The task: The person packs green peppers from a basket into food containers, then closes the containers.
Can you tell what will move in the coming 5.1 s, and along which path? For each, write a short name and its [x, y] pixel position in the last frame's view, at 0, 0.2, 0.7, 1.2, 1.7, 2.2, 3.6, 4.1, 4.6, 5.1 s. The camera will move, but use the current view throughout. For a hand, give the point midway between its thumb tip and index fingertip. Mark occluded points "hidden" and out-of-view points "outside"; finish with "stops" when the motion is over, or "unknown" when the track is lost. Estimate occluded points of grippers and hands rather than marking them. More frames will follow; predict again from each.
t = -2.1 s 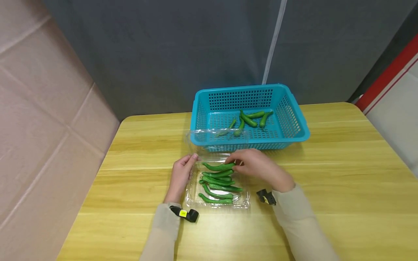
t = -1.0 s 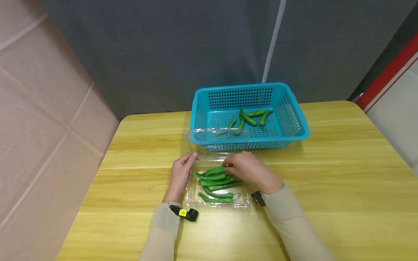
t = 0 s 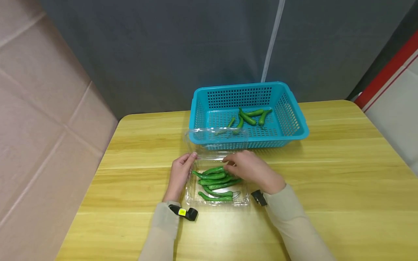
right hand: [223, 167] [224, 169] [224, 170] [227, 165] [235, 158] [252, 148] [267, 127] [267, 124] [264, 125] [259, 128]

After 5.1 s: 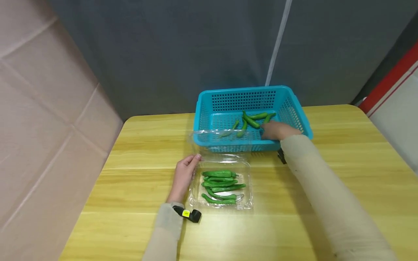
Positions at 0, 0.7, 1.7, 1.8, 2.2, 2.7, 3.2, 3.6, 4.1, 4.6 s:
green pepper: [268, 120] [269, 119] [267, 121] [267, 121] [266, 122] [268, 118] [273, 110] [275, 124] [266, 129] [262, 141]
right hand: [263, 130] [260, 136] [259, 136] [261, 134] [264, 126] [263, 120] [265, 110] [267, 108] [263, 115] [269, 129]

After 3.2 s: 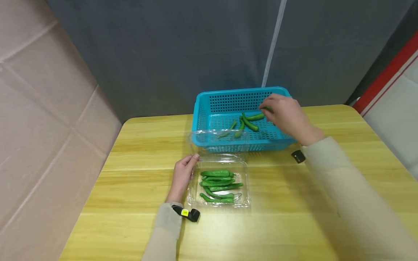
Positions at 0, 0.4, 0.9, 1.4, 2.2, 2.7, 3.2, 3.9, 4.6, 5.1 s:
green pepper: [269, 111] [271, 124] [263, 129] [259, 141] [240, 159] [223, 175] [216, 187] [213, 194] stops
right hand: [261, 110] [263, 109] [260, 116] [266, 129] [251, 148] [229, 164] [220, 175] [219, 183] stops

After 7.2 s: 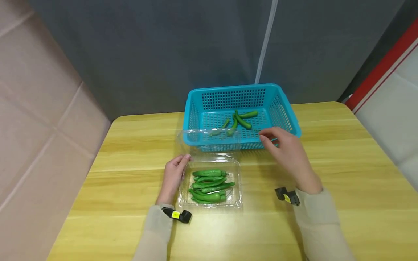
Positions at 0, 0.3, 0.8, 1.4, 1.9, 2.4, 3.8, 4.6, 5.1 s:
green pepper: [242, 122] [242, 122] [242, 122] [242, 122] [242, 122] [240, 121] [248, 130] [249, 123] [244, 116]
right hand: [260, 137] [263, 134] [257, 126] [252, 125] [246, 128] [243, 131] [256, 132] [256, 126] [249, 121]

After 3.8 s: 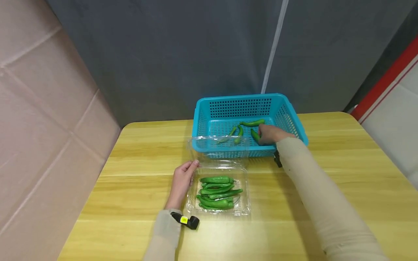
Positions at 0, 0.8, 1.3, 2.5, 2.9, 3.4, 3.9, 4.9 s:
green pepper: [255, 136] [256, 130] [252, 123] [252, 124] [252, 129] [238, 142] [226, 169] [215, 193]
right hand: [263, 139] [263, 133] [256, 129] [256, 131] [257, 138] [244, 151] [234, 175] [224, 195]

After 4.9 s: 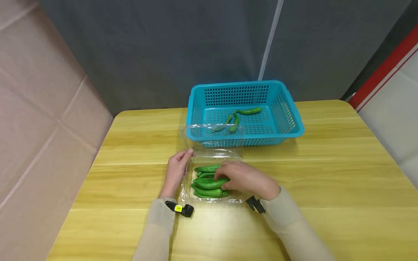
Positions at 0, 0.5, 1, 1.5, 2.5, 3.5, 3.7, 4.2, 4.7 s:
right hand: [219, 187] [220, 189] [218, 186] [216, 184] [236, 161] [259, 127] [257, 125] [255, 116] [262, 103]

